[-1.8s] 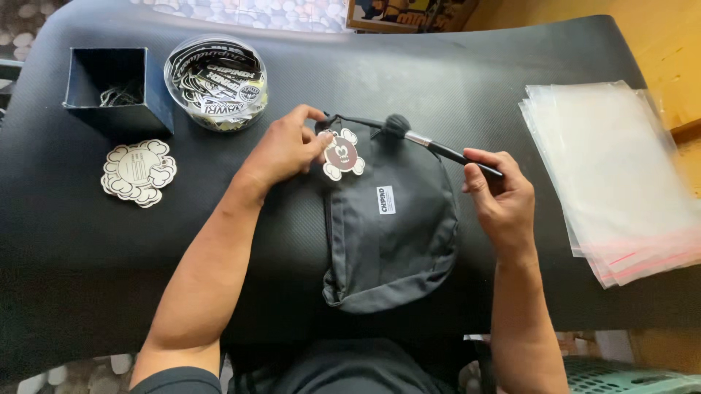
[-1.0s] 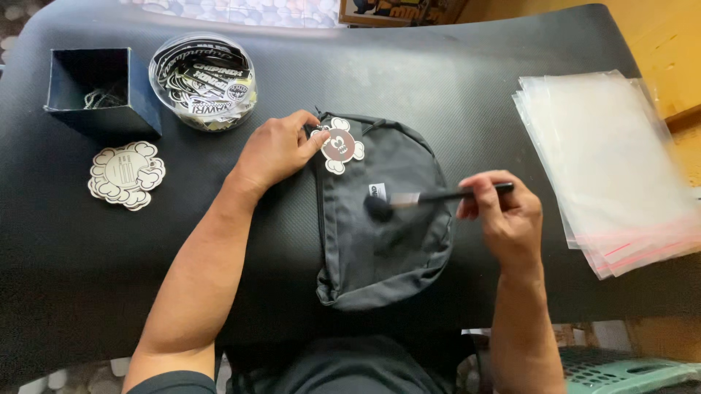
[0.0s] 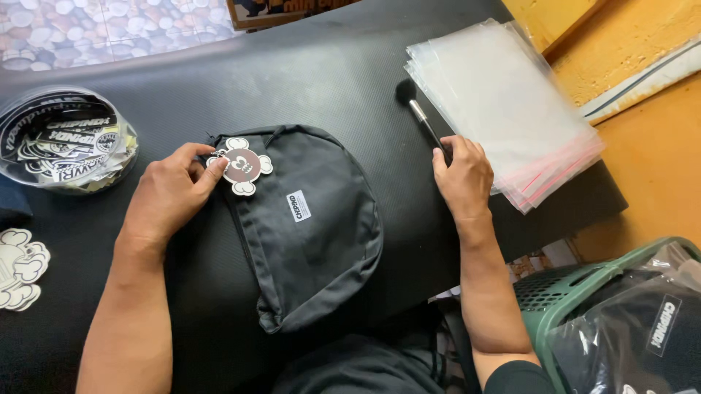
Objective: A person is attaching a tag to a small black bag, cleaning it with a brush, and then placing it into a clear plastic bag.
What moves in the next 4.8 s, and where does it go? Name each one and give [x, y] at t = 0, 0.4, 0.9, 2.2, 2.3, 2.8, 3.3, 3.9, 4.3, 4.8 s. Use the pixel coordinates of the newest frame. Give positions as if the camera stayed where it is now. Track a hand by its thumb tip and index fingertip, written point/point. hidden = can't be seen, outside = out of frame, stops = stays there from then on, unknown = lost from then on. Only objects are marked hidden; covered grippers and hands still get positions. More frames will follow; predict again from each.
small black bag with tag: [307, 224] [305, 224] [306, 223] [317, 225] [316, 226] [389, 227] [417, 224] [416, 225] [415, 226] [394, 247]
clear plastic bag: [504, 112] [504, 109] [515, 102] [232, 103] [231, 104] [232, 108] [241, 117] [233, 116] stops
left hand: [222, 165]/[213, 155] [223, 165]/[213, 155] [220, 157]/[211, 159] [219, 138]/[223, 149] [214, 133]/[221, 142] [212, 141]/[223, 148] [207, 162]/[177, 163] [268, 175]/[259, 175] [273, 170]/[264, 170] [280, 165]/[277, 169]
right hand: [437, 152]/[443, 146] [478, 137]/[493, 127] [494, 110]/[499, 116] [342, 144]/[362, 131] [338, 162]/[358, 147] [431, 185]/[440, 164] [469, 196]/[474, 175] [454, 191]/[475, 180] [458, 193]/[474, 181] [431, 206]/[447, 190]

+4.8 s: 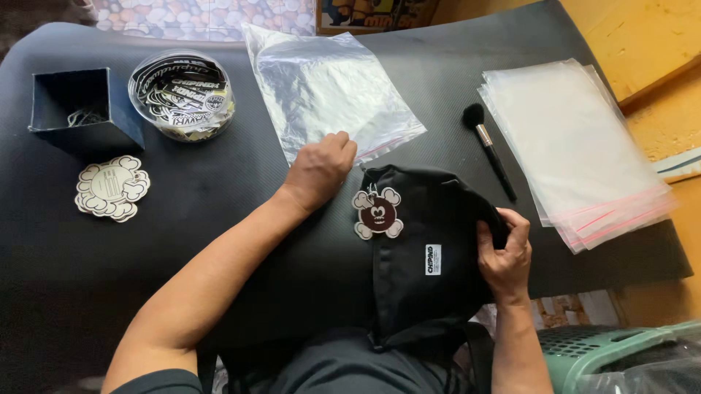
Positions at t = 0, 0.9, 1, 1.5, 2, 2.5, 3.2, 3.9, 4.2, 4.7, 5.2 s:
small black bag with tag: [436, 254] [377, 231] [375, 234] [349, 225] [350, 226] [346, 210] [356, 215] [371, 219] [371, 209] [358, 182] [357, 187]
clear plastic bag: [331, 96] [339, 93] [341, 94] [324, 95] [326, 96] [335, 96] [360, 104] [356, 110] [351, 112] [320, 110] [322, 114]
left hand: [346, 154]/[344, 157] [356, 159]/[348, 164] [356, 158]/[348, 163] [355, 159]/[346, 162] [373, 143]/[375, 146] [383, 151]/[378, 157] [302, 161]/[300, 152] [304, 186]/[303, 175] [306, 189]/[306, 177] [305, 191]/[309, 176] [396, 155]/[396, 154]
right hand: [481, 222]/[501, 210] [442, 190]/[457, 175] [422, 215]/[451, 178] [402, 199]/[419, 174] [408, 203]/[421, 176] [391, 163]/[415, 131] [409, 171]/[424, 161] [372, 337]/[363, 263] [406, 283]/[371, 253] [406, 231]/[382, 205] [411, 244]/[387, 209]

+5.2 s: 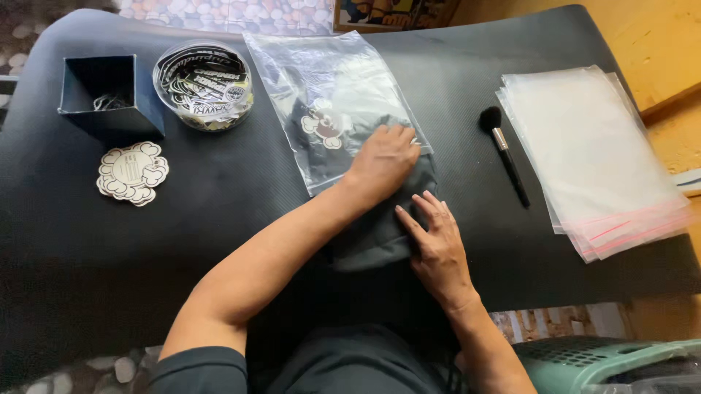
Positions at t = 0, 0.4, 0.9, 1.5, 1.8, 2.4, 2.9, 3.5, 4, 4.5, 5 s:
small black bag with tag: [368, 184] [372, 204] [363, 166] [365, 168] [362, 160] [368, 171] [365, 165] [364, 153] [363, 150] [363, 145] [360, 143]
clear plastic bag: [337, 109] [354, 117] [353, 118] [352, 118] [354, 117] [364, 142] [364, 143] [359, 134] stops
left hand: [408, 154]/[409, 154] [424, 182]/[422, 190] [423, 184]/[423, 184] [331, 266]/[320, 197] [324, 250]/[324, 202] [310, 259]/[320, 217] [297, 224]/[288, 213] [302, 209]/[297, 223] [317, 209]/[312, 213] [308, 191]/[308, 203] [302, 198]/[302, 212]
right hand: [419, 244]/[397, 207] [429, 275]/[401, 242] [411, 223]/[401, 214] [409, 238]/[435, 173] [408, 231]/[426, 180] [386, 258]/[400, 205] [353, 259]/[349, 236] [369, 228]/[366, 215] [369, 224]/[365, 208] [377, 212]/[373, 196] [354, 220]/[333, 205]

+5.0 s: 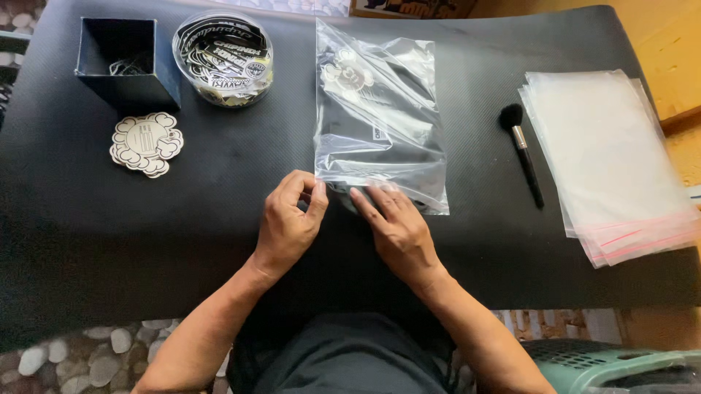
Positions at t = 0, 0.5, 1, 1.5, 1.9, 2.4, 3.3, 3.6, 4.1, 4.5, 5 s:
small black bag with tag: [381, 131] [378, 117] [377, 124] [380, 141] [378, 149] [375, 157] [380, 146] stops
clear plastic bag: [379, 118] [378, 117] [376, 122] [378, 149] [377, 156] [373, 161] [381, 149] stops
left hand: [321, 182]/[320, 196] [319, 195]/[302, 180] [327, 202]/[323, 191] [329, 233]/[317, 234] [331, 80]/[307, 76] [325, 58]/[318, 66] [331, 73]/[312, 66] [331, 80]/[315, 59] [347, 84]/[327, 68] [349, 88]/[327, 47] [362, 100]/[350, 49]
right hand: [370, 209]/[351, 192] [360, 197]/[367, 182] [411, 214]/[434, 179] [417, 239]/[415, 222] [456, 92]/[464, 95] [436, 77]/[436, 78] [433, 90]/[446, 56] [430, 97]/[446, 54] [425, 91]/[426, 81] [423, 92]/[432, 68] [426, 89]/[439, 70]

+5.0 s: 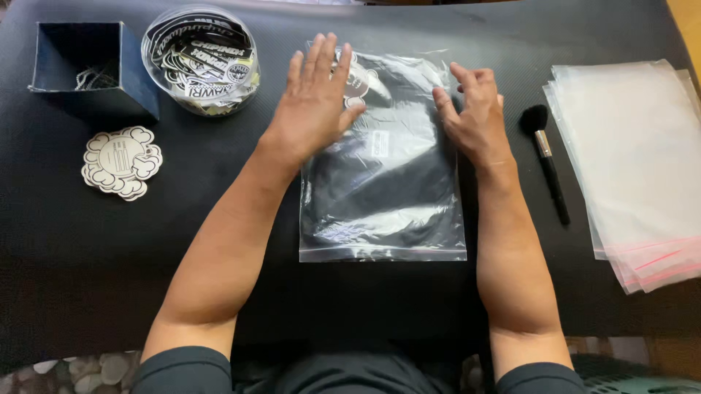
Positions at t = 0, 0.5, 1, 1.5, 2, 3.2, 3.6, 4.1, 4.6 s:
small black bag with tag: [382, 153] [382, 156] [379, 154] [379, 155] [376, 163] [374, 158] [369, 169] [376, 161] [378, 162]
clear plastic bag: [382, 156] [383, 158] [378, 156] [378, 159] [377, 167] [376, 161] [371, 172] [377, 164] [378, 165]
rectangular logo sticker: hidden hidden hidden hidden hidden [201, 35] [212, 40] [388, 207] [429, 234]
left hand: [362, 105]/[347, 48] [346, 252]/[340, 237] [332, 250]/[328, 238] [328, 248]/[330, 252] [338, 267]/[333, 262] [326, 256]/[316, 268] [330, 261]/[313, 271] [340, 262]/[337, 258] [351, 259]/[348, 253]
right hand: [436, 92]/[451, 68] [449, 99]/[457, 71] [387, 251]/[379, 229] [393, 251]/[382, 243] [323, 176]/[316, 166] [197, 27]/[204, 31] [213, 38]/[214, 36] [398, 204]/[392, 208] [442, 253]/[436, 232]

